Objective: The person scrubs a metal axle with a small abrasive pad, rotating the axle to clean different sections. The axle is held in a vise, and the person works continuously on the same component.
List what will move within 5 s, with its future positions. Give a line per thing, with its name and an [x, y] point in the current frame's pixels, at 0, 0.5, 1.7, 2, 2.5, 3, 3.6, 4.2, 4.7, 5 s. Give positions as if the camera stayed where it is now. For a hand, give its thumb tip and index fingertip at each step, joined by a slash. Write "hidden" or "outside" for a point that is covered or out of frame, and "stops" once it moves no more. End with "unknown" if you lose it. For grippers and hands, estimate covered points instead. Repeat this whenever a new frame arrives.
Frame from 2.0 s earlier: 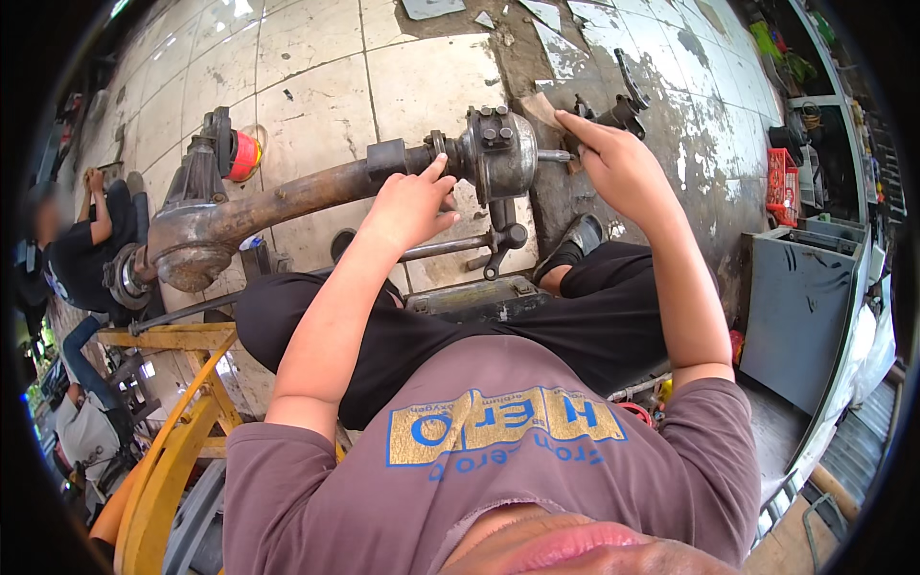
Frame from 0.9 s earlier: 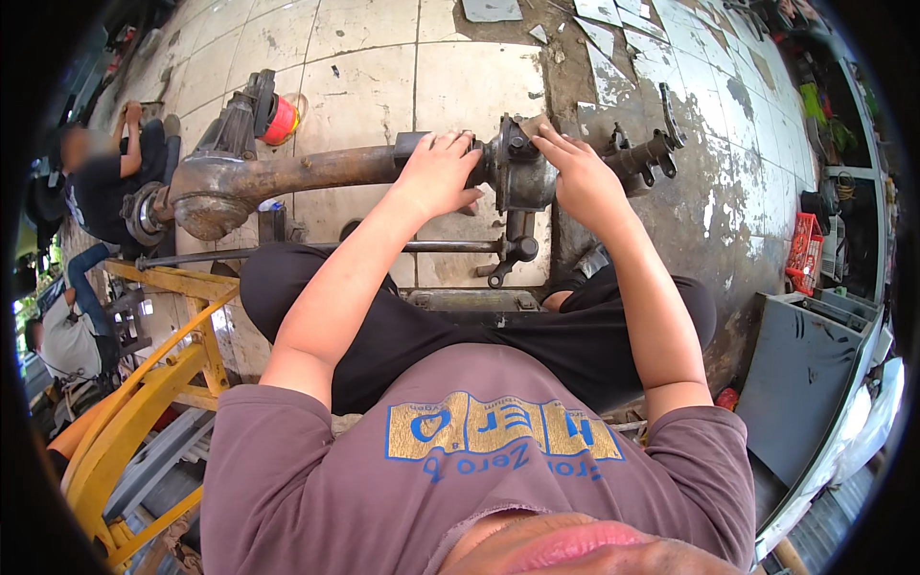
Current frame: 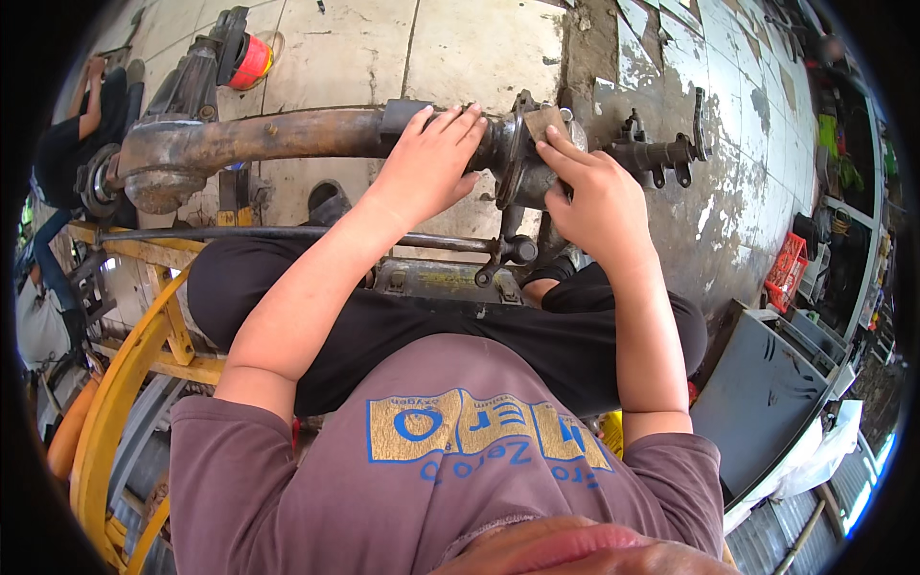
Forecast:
brown sandpaper piece: [545, 125] [539, 123] [519, 113] [522, 124] [529, 117] [529, 125] [532, 127] [531, 120] [501, 160] [535, 94]
right hand: [557, 191]/[542, 147] [552, 189]/[538, 140] [539, 178]/[517, 134] [544, 181]/[522, 136] [556, 187]/[530, 138] [549, 191]/[529, 141] [548, 186]/[529, 137] [552, 177]/[532, 134] [551, 198]/[518, 173] [629, 119]/[585, 94]

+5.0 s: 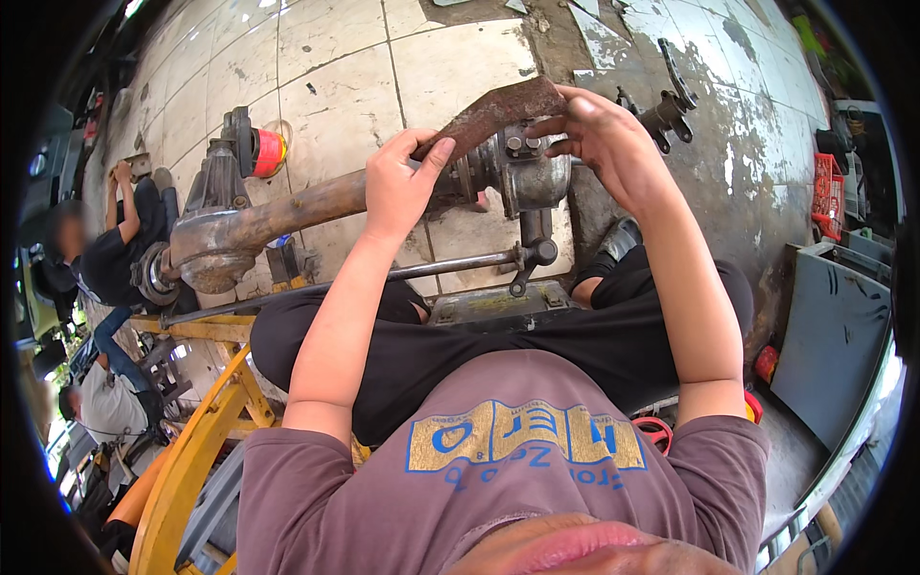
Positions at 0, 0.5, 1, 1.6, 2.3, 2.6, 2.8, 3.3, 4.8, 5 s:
brown sandpaper piece: [493, 109] [528, 165] [551, 140] [521, 147] [518, 147] [521, 149] [520, 153] [509, 137] [518, 157] [517, 156]
left hand: [455, 144]/[441, 142] [522, 218]/[518, 207] [478, 175]/[471, 154] [468, 189]/[460, 142] [464, 190]/[458, 140] [465, 194]/[458, 141] [464, 193]/[458, 141] [464, 191]/[456, 138] [465, 199]/[458, 146] [465, 198]/[457, 144]
right hand: [573, 96]/[534, 92] [523, 145]/[511, 123] [559, 157]/[550, 122] [546, 169]/[527, 139] [548, 168]/[523, 140] [549, 169]/[524, 143] [554, 173]/[525, 147] [539, 162]/[514, 136] [549, 175]/[521, 151] [546, 172]/[521, 147]

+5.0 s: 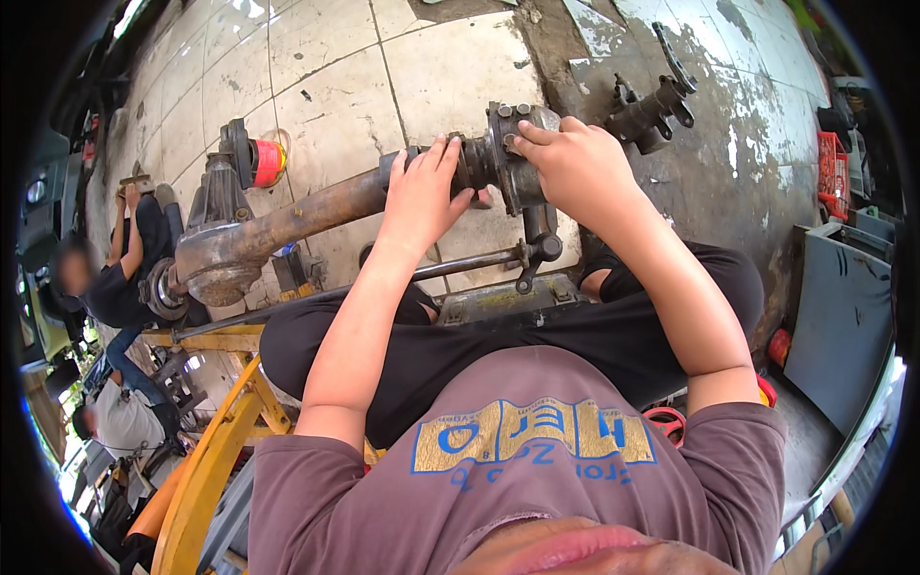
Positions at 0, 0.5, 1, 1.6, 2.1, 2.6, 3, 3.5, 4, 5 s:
brown sandpaper piece: [513, 145] [512, 125] [510, 139] [504, 136] [501, 131] [509, 139] [509, 140] [508, 133] [511, 136] [517, 138]

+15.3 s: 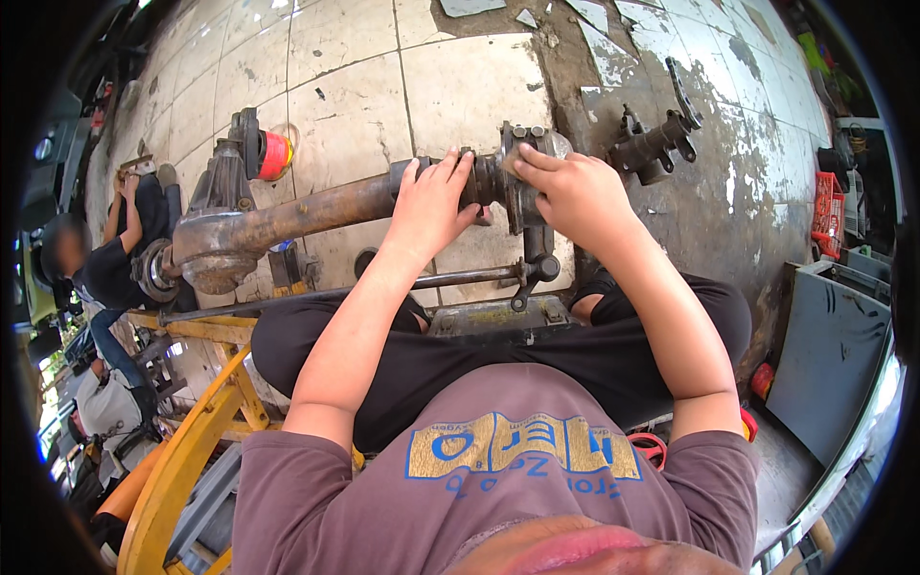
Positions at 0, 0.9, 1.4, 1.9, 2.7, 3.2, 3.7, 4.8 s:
right hand: [547, 198]/[518, 168] [552, 197]/[521, 160] [549, 192]/[520, 157] [555, 194]/[523, 154] [565, 208]/[527, 152] stops

